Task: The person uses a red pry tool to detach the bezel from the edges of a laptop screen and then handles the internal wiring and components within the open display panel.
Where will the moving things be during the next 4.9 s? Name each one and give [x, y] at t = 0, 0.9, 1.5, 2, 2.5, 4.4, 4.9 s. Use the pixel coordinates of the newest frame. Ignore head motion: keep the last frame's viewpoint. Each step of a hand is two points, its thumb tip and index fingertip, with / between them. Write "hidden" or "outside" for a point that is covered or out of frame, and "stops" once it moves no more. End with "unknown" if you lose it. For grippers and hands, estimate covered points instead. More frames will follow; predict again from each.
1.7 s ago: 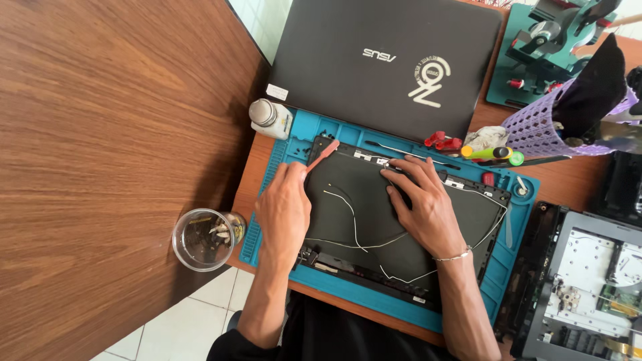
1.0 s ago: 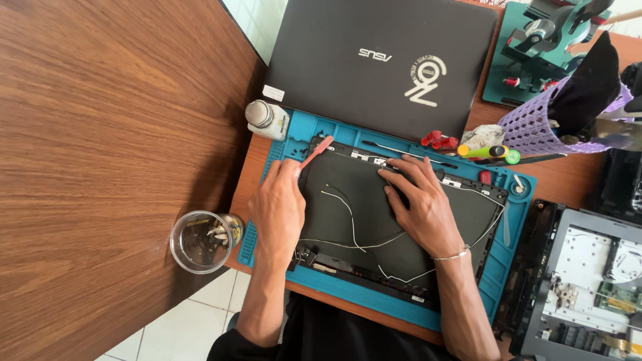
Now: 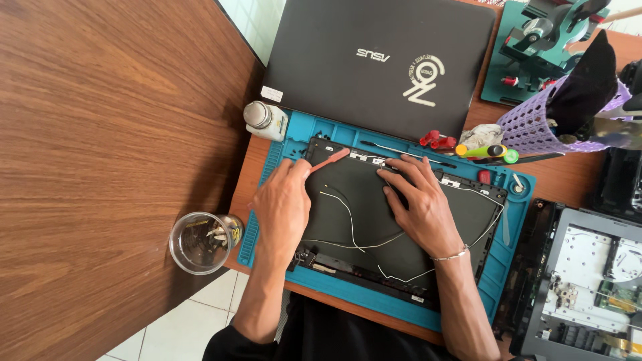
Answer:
pinkish-red toothbrush-like pry tool: [327, 161] [302, 159] [300, 162] [301, 165] [297, 187] [292, 187] [297, 188]
left hand: [305, 172]/[306, 170] [285, 182]/[285, 180] [286, 184]/[286, 183] [290, 184]/[289, 184] [284, 207]/[283, 207] [285, 212]/[283, 210] [287, 207]/[284, 208]

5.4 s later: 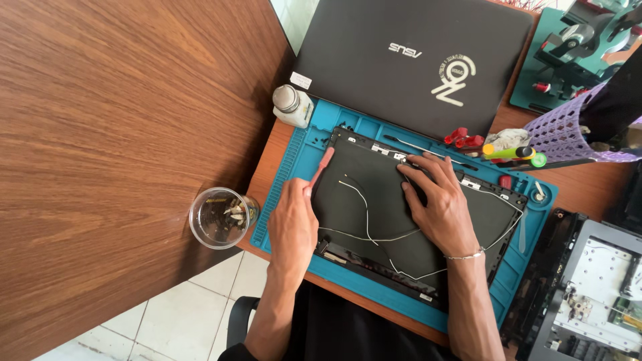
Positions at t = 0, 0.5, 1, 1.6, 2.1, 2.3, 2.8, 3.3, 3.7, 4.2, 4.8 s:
pinkish-red toothbrush-like pry tool: [320, 168] [322, 157] [326, 151] [329, 146] [325, 149] [325, 161] [313, 192] [302, 210] [297, 206] [305, 202] [315, 185]
left hand: [309, 188]/[306, 191] [313, 178]/[310, 181] [316, 170]/[312, 175] [317, 164]/[314, 167] [313, 169]/[311, 172] [313, 179]/[310, 181] [303, 211]/[300, 212] [289, 229]/[287, 228] [289, 227]/[288, 226] [294, 222]/[292, 221] [306, 207]/[305, 207]

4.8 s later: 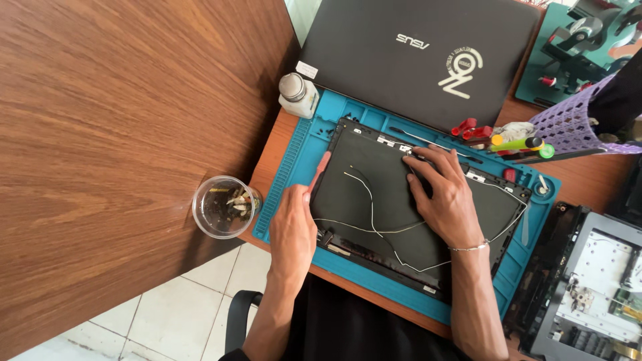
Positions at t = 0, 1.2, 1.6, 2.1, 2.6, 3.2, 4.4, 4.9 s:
pinkish-red toothbrush-like pry tool: [318, 172] [332, 144] [330, 135] [335, 136] [322, 159] [309, 202] [305, 197] [303, 194]
left hand: [309, 194]/[308, 195] [320, 163]/[318, 166] [319, 156]/[318, 159] [322, 153]/[319, 155] [310, 179]/[308, 179] [297, 224]/[296, 218] [295, 219]/[294, 215] [294, 216]/[293, 212]

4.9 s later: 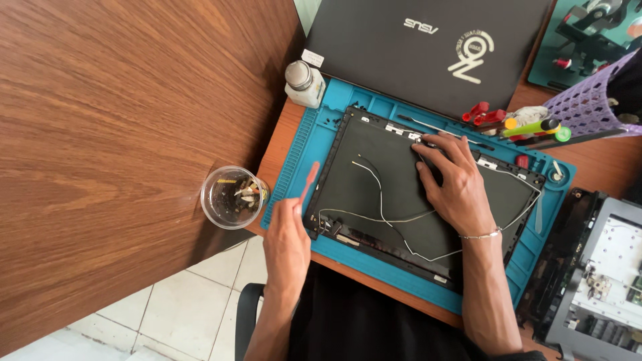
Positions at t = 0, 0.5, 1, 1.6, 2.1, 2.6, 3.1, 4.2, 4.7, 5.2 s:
pinkish-red toothbrush-like pry tool: [308, 183] [315, 182] [320, 178] [325, 165] [328, 160] [315, 191] [308, 212] [306, 206] [320, 211] [312, 206]
left hand: [299, 206]/[298, 202] [304, 205]/[303, 200] [308, 197]/[308, 192] [314, 186]/[314, 182] [316, 180]/[315, 178] [304, 210]/[305, 205] [295, 234]/[298, 227] [298, 231]/[299, 227] stops

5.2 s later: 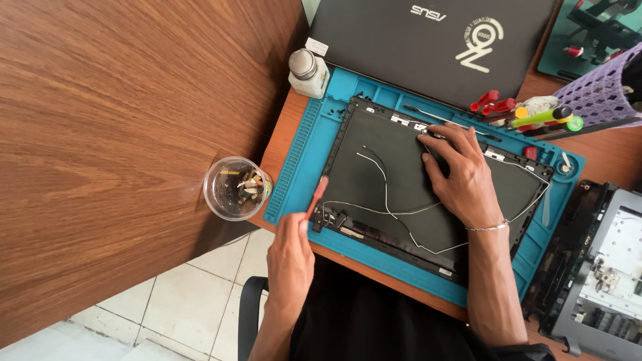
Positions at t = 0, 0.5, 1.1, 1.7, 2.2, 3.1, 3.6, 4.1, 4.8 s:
pinkish-red toothbrush-like pry tool: [315, 199] [326, 196] [329, 183] [310, 207] [308, 207] [314, 179] [307, 213] [300, 218] [303, 220]
left hand: [306, 222]/[306, 221] [312, 217]/[312, 215] [314, 205]/[313, 203] [297, 228]/[298, 219] [298, 230]/[299, 225] [304, 205]/[303, 200] [295, 236]/[296, 229] [291, 243]/[290, 237] [292, 242]/[292, 236]

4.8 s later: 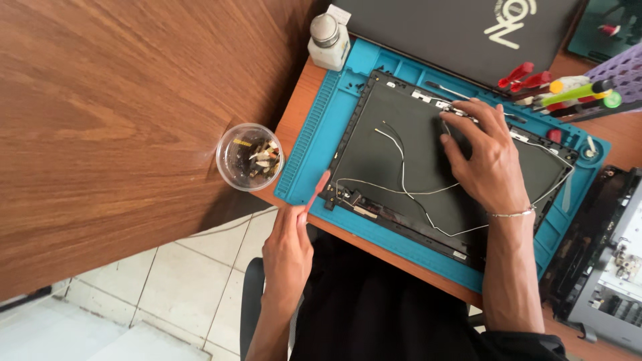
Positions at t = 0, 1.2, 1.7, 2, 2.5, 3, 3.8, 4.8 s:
pinkish-red toothbrush-like pry tool: [316, 193] [309, 208] [311, 206] [308, 203] [304, 205] [319, 202] [311, 199] [316, 186]
left hand: [304, 215]/[304, 209] [297, 233]/[298, 225] [294, 227]/[296, 222] [292, 225]/[294, 219] [288, 229]/[292, 220] [297, 222]/[300, 215] [283, 216]/[289, 207] [288, 207]/[294, 197]
right hand: [442, 138]/[441, 114] [342, 206]/[341, 187] [345, 207]/[349, 194] [338, 209]/[353, 195] [344, 205]/[353, 198] [355, 195]/[356, 190] [359, 189]/[358, 181] [360, 191]/[360, 184]

